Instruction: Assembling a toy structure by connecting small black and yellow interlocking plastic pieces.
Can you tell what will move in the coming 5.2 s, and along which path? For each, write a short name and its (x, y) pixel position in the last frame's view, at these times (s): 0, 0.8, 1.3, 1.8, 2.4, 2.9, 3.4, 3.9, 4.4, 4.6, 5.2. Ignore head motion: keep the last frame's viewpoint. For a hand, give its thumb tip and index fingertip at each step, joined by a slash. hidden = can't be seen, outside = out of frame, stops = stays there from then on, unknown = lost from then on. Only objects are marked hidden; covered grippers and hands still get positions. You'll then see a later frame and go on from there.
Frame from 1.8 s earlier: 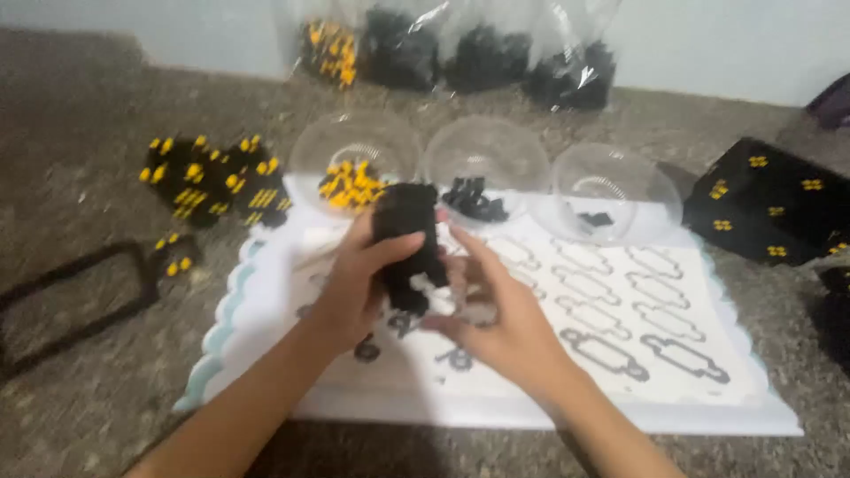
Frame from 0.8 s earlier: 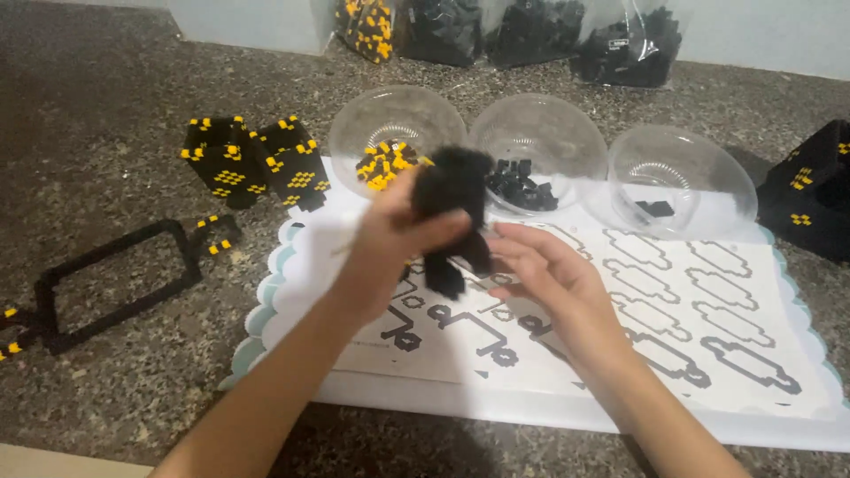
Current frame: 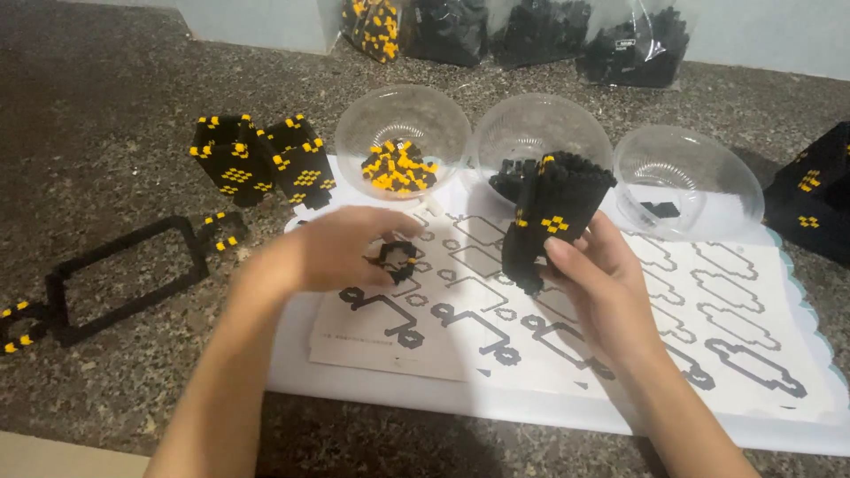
black brick vase-shaped structure with small yellow motifs: (555, 216) (556, 216) (561, 215) (561, 213) (554, 220) (555, 237) (524, 255) (546, 246) (538, 267) (556, 264) (569, 261)
small black and yellow brick ring: (397, 260) (388, 176) (367, 146) (410, 174) (420, 170) (445, 188) (468, 203) (439, 182) (417, 171) (423, 169) (429, 169)
left hand: (383, 286)/(416, 232) (380, 177)/(374, 161) (374, 153)/(384, 122) (411, 175)/(418, 138) (413, 181)/(424, 134) (426, 200)/(438, 164) (449, 204)/(457, 172) (427, 196)/(435, 129) (418, 180)/(421, 168) (424, 182)/(418, 178) (420, 177)/(421, 140)
right hand: (552, 244)/(548, 200) (554, 241)/(549, 199) (561, 239)/(553, 198) (556, 239)/(552, 199) (552, 251)/(551, 205) (541, 258)/(546, 213) (537, 276)/(522, 215) (566, 259)/(537, 212) (580, 253)/(526, 217) (606, 242)/(533, 220) (598, 235)/(531, 205)

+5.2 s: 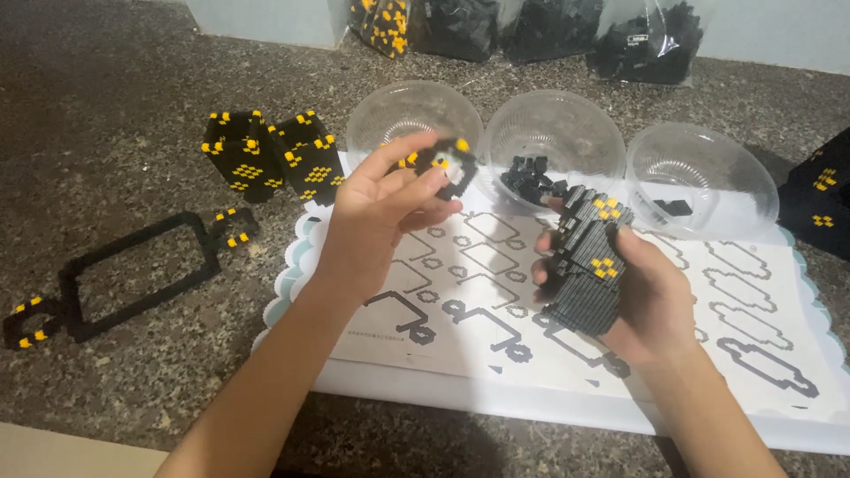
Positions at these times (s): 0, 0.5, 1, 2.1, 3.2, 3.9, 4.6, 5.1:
black brick vase-shaped structure with small yellow motifs: (587, 260) (557, 274) (550, 279) (554, 279) (551, 303) (554, 297) (558, 277) (546, 279)
small black and yellow brick ring: (448, 167) (494, 187) (524, 226) (541, 263) (526, 256) (517, 271) (523, 258) (514, 254)
left hand: (438, 175)/(436, 138) (478, 216)/(486, 200) (514, 267)/(524, 188) (533, 303)/(531, 240) (517, 287)/(514, 243) (513, 310)/(536, 234) (497, 279)/(539, 224) (496, 280)/(532, 220)
right hand: (618, 234)/(548, 204) (549, 287)/(548, 216) (511, 317)/(520, 230) (522, 317)/(527, 220) (529, 307)/(528, 214) (516, 326)/(521, 255) (514, 305)/(574, 216) (509, 306)/(529, 222)

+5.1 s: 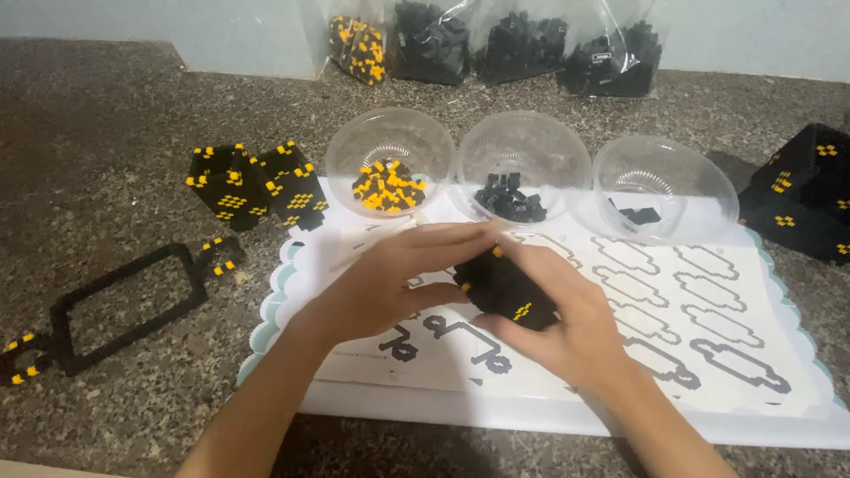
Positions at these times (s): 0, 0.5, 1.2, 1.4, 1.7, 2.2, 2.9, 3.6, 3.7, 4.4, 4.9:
black brick vase-shaped structure with small yellow motifs: (513, 291) (552, 268) (519, 288) (516, 298) (515, 306) (518, 312) (517, 318) (523, 319) (524, 318) (557, 279) (547, 286)
small black and yellow brick ring: (479, 270) (523, 242) (483, 261) (475, 250) (484, 254) (494, 266) (490, 271) (491, 270) (491, 265) (402, 193) (401, 191)
left hand: (465, 295)/(493, 237) (410, 210)/(427, 192) (478, 297)/(491, 229) (471, 282)/(481, 219) (482, 285)/(494, 245) (481, 279)/(517, 265) (474, 282)/(507, 266) (473, 282)/(505, 265) (469, 272)/(500, 258) (370, 187)/(385, 199) (375, 189)/(391, 179)
right hand: (480, 319)/(493, 238) (517, 300)/(550, 223) (504, 320)/(532, 211) (514, 303)/(506, 228) (519, 298)/(502, 236) (516, 295)/(493, 239) (515, 296)/(485, 243) (526, 269)/(484, 257) (525, 270)/(487, 264) (580, 227)/(521, 237) (593, 258)/(504, 226)

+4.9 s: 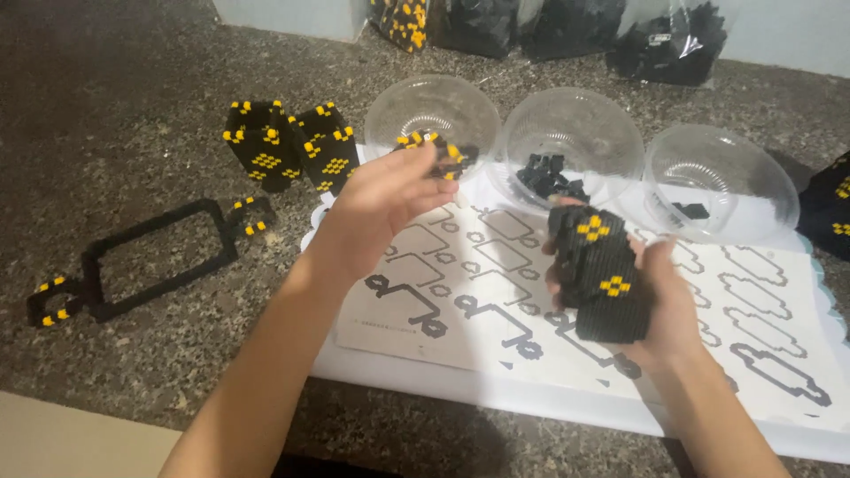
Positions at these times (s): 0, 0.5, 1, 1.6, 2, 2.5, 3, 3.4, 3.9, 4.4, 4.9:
black brick vase-shaped structure with small yellow motifs: (602, 272) (593, 274) (579, 273) (581, 263) (576, 256) (564, 253) (559, 253) (561, 252) (566, 248) stops
small black and yellow brick ring: (449, 161) (484, 174) (488, 190) (469, 167) (463, 166) (466, 184) (473, 186) (472, 187) (465, 179) (489, 232) (462, 193)
left hand: (426, 155)/(436, 148) (475, 203)/(479, 136) (462, 185)/(475, 157) (441, 173)/(449, 145) (438, 173)/(441, 150) (444, 191)/(449, 174) (449, 194)/(453, 177) (450, 195)/(454, 177) (444, 189)/(446, 167) (462, 242)/(493, 214) (433, 205)/(463, 174)
right hand: (665, 244)/(555, 206) (612, 260)/(557, 221) (583, 263)/(555, 215) (584, 272)/(575, 198) (576, 268)/(579, 200) (563, 276)/(565, 200) (561, 278)/(561, 203) (563, 270)/(562, 203) (565, 268)/(567, 203) (571, 262)/(574, 199) (578, 261)/(581, 197)

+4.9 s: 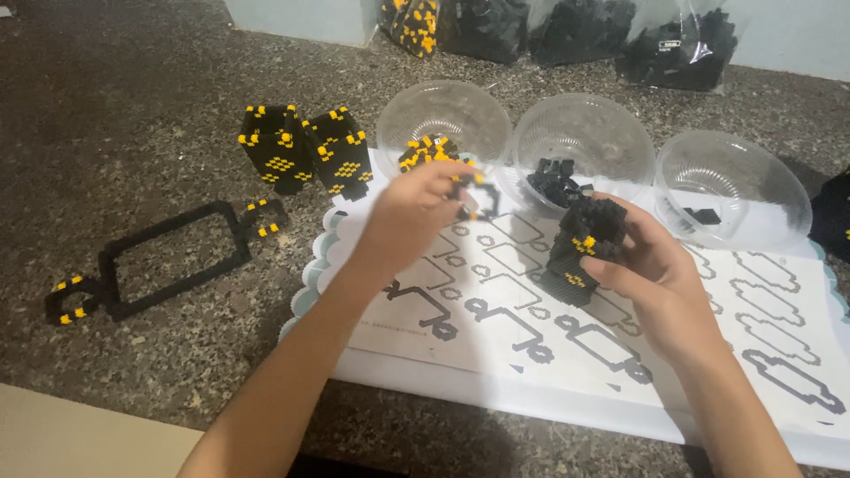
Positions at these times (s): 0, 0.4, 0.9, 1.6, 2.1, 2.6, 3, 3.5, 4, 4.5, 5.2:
small black and yellow brick ring: (474, 197) (445, 167) (444, 177) (451, 170) (448, 165) (479, 179) (491, 188) (489, 191) (481, 194) (472, 190) (483, 188)
left hand: (446, 208)/(476, 177) (422, 179)/(444, 143) (424, 180)/(448, 155) (449, 179)/(448, 152) (445, 174)/(443, 141) (475, 202)/(477, 177) (491, 209)/(480, 190) (497, 220)/(477, 185) (492, 222)/(480, 191) (477, 213)/(474, 202) (494, 209)/(480, 194)
right hand: (591, 265)/(594, 201) (589, 265)/(595, 203) (588, 264)/(593, 201) (582, 268)/(584, 206) (584, 270)/(577, 208) (582, 271)/(574, 210) stops

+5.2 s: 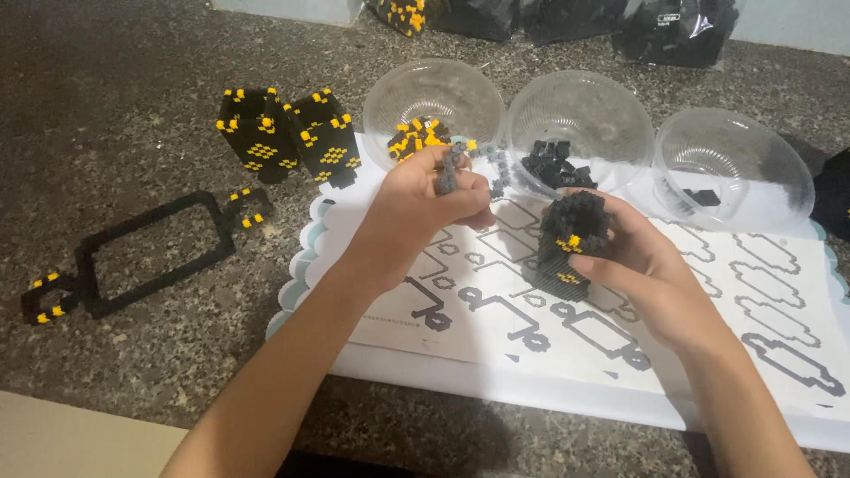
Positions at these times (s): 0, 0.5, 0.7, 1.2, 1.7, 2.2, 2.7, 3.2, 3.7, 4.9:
black brick vase-shaped structure with small yellow motifs: (571, 244) (568, 245) (565, 251) (566, 250) (564, 247) (558, 244) (558, 247) (553, 242) (550, 240) (557, 236)
small black and yellow brick ring: (473, 171) (485, 176) (498, 184) (533, 209) (548, 221) (555, 218) (560, 226) (552, 220) (548, 220) (537, 213)
left hand: (485, 193)/(470, 178) (494, 208)/(481, 223) (508, 214)/(484, 163) (537, 240)/(522, 186) (551, 257)/(564, 185) (555, 240)/(564, 183) (560, 243)/(571, 193) (556, 230)/(565, 191) (551, 230)/(559, 194) (534, 239)/(550, 219)
right hand: (575, 259)/(565, 197) (581, 266)/(566, 198) (588, 264)/(565, 200) (576, 263)/(562, 203) (541, 286)/(559, 198) (544, 273)/(554, 209) (548, 270)/(556, 207) (545, 266)/(551, 199) (544, 264)/(550, 199) (534, 266)/(558, 181)

